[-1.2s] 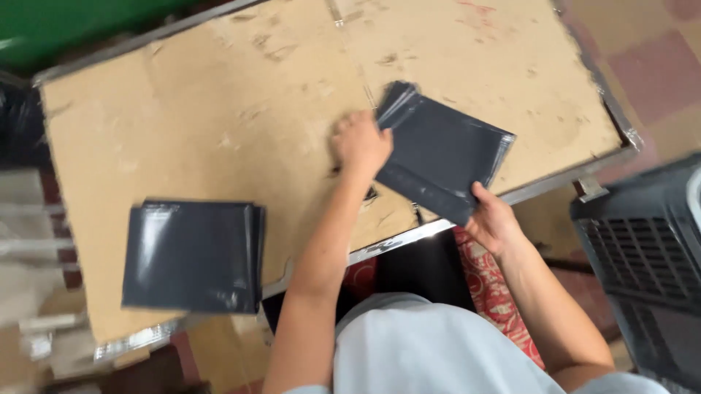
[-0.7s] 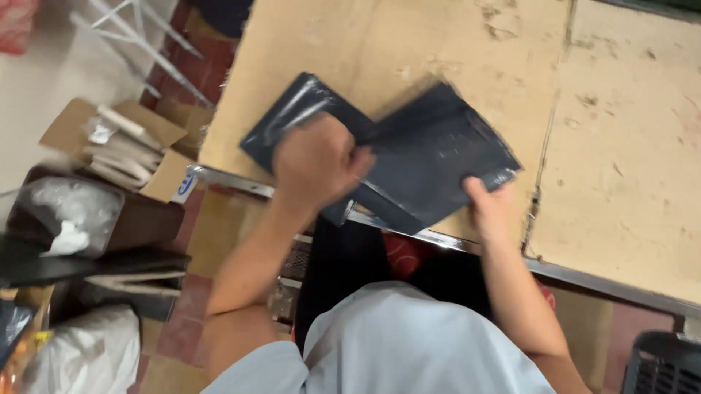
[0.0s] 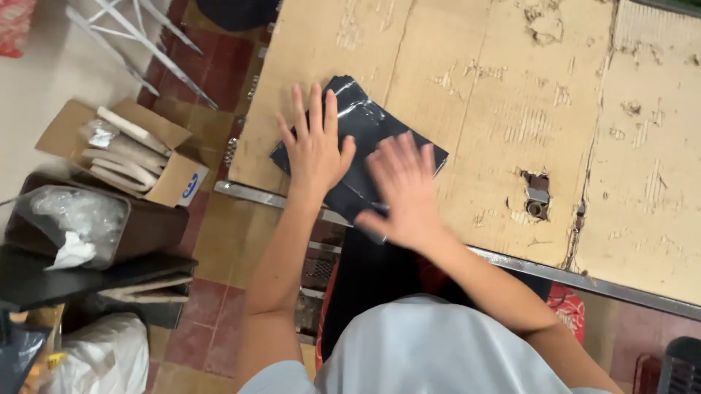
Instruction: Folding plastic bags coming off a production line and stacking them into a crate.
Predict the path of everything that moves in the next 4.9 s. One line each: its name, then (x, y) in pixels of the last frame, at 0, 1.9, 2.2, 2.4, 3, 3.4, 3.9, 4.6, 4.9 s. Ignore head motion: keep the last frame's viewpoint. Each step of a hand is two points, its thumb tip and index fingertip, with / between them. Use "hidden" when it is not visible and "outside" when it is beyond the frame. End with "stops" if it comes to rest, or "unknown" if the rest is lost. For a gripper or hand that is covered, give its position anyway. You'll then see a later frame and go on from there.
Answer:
dark grey plastic bag bundle: (361, 148) hidden outside outside outside stops

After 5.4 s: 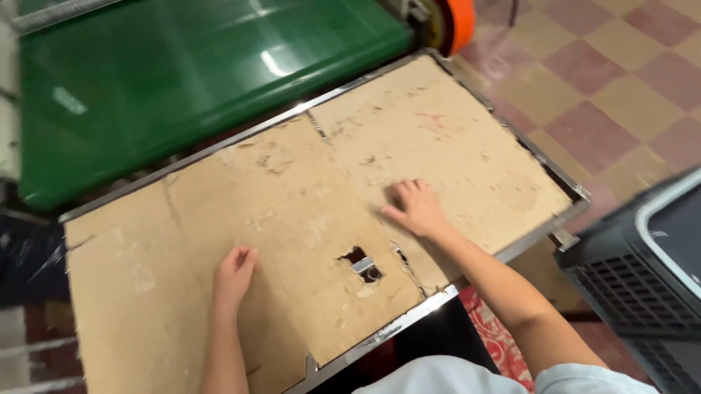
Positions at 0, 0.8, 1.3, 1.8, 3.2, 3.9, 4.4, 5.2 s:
dark grey plastic bag bundle: hidden (133, 37) (157, 104) (202, 257) (248, 322) outside (229, 282) (228, 273)
dark grey plastic bag bundle: hidden outside (302, 47) (374, 177) (373, 192) stops
left hand: (252, 251)/(252, 252) (170, 156)/(193, 157) (181, 167)/(189, 160) (246, 368)/(234, 355) outside outside (156, 350)/(141, 349) (198, 264)/(211, 251)
right hand: (380, 210)/(387, 188) (327, 106)/(321, 112) (337, 100)/(336, 106) (408, 287)/(350, 297) (375, 355)/(379, 362) (428, 390)/(378, 369) (260, 181)/(263, 173) (242, 175)/(236, 168)

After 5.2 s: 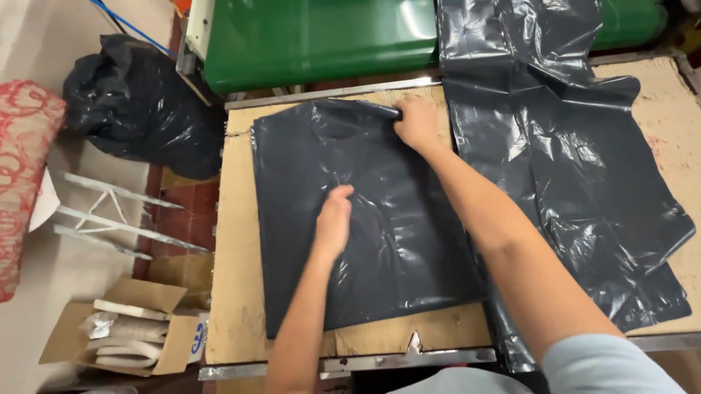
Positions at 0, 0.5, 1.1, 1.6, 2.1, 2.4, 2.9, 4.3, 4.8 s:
dark grey plastic bag bundle: (361, 217) (353, 257) (359, 249) (358, 260) (361, 261) (327, 288) (320, 286) stops
dark grey plastic bag bundle: (559, 175) (559, 175) (559, 175) (559, 175) (559, 175) (548, 195) (554, 199) (521, 197) (531, 210)
left hand: (337, 196)/(348, 187) (248, 211)/(260, 208) (343, 242)/(316, 211) (333, 355)/(318, 354) (300, 273)/(292, 280) (337, 287)/(317, 256) (496, 283)/(507, 247) (434, 247)/(419, 242) (478, 263)/(455, 236)
right hand: (400, 122)/(396, 113) (445, 284)/(435, 273) (368, 227)/(384, 191) (352, 351)/(344, 321) (430, 303)/(418, 297) (694, 231)/outside (696, 248)/outside (639, 253)/(652, 234) (650, 265)/(667, 248)

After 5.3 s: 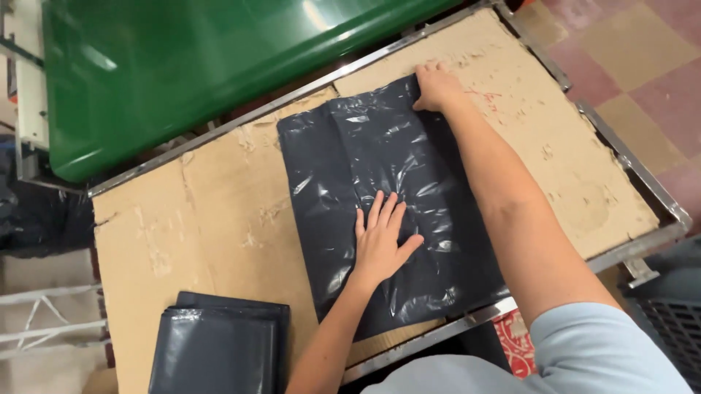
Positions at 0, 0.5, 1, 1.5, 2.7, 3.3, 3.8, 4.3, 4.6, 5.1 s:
dark grey plastic bag bundle: (394, 208) (409, 234) (401, 253) (401, 256) (446, 236) (472, 267) (350, 318) (220, 333) (211, 348) (197, 364)
left hand: (418, 234)/(402, 204) (281, 189)/(344, 185) (310, 229)/(292, 226) (400, 235)/(374, 207) (379, 219)/(376, 221) (417, 256)/(407, 253) outside/(126, 393) (120, 379)/(130, 374) (139, 377)/(133, 377) (199, 352)/(151, 344)
right hand: (413, 109)/(417, 77) (444, 143)/(436, 145) (490, 286)/(485, 268) (385, 226)/(398, 190) (498, 264)/(491, 275) (491, 289)/(492, 282) (394, 316)/(392, 291) (274, 340)/(290, 305) (238, 347)/(249, 327) outside/(193, 393)

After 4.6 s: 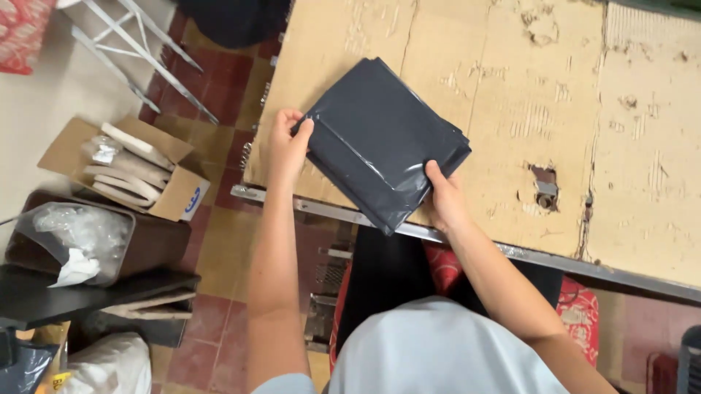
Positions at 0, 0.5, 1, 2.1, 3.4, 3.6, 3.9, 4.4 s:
dark grey plastic bag bundle: (383, 142) (384, 141) (385, 154) outside outside outside outside hidden
left hand: (308, 120)/(299, 117) (377, 137)/(352, 97) (373, 103)/(358, 80) (573, 199)/(588, 172) (518, 207)/(518, 190) (510, 205)/(512, 186) (479, 185)/(480, 169) (465, 105)/(458, 98)
right hand: (424, 156)/(426, 150) (361, 218)/(375, 161) (395, 186)/(421, 131) outside outside outside outside (686, 157)/(697, 137)

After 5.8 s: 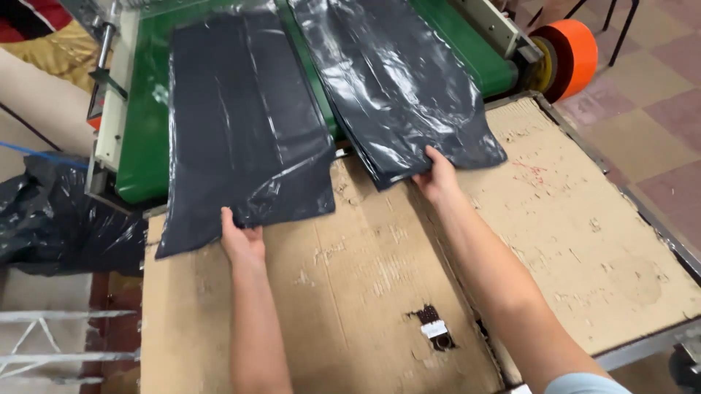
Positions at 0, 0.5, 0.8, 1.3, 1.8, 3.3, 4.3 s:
dark grey plastic bag bundle: (246, 126) (260, 310) outside (257, 317) (285, 286) (288, 307) (286, 361)
dark grey plastic bag bundle: (394, 82) (469, 231) (478, 236) stops
left hand: (226, 204)/(234, 205) outside unknown
right hand: (427, 142)/(424, 149) outside outside (357, 283)/(362, 273) (384, 306)/(383, 300) (315, 210)/(309, 186) outside/(351, 359)

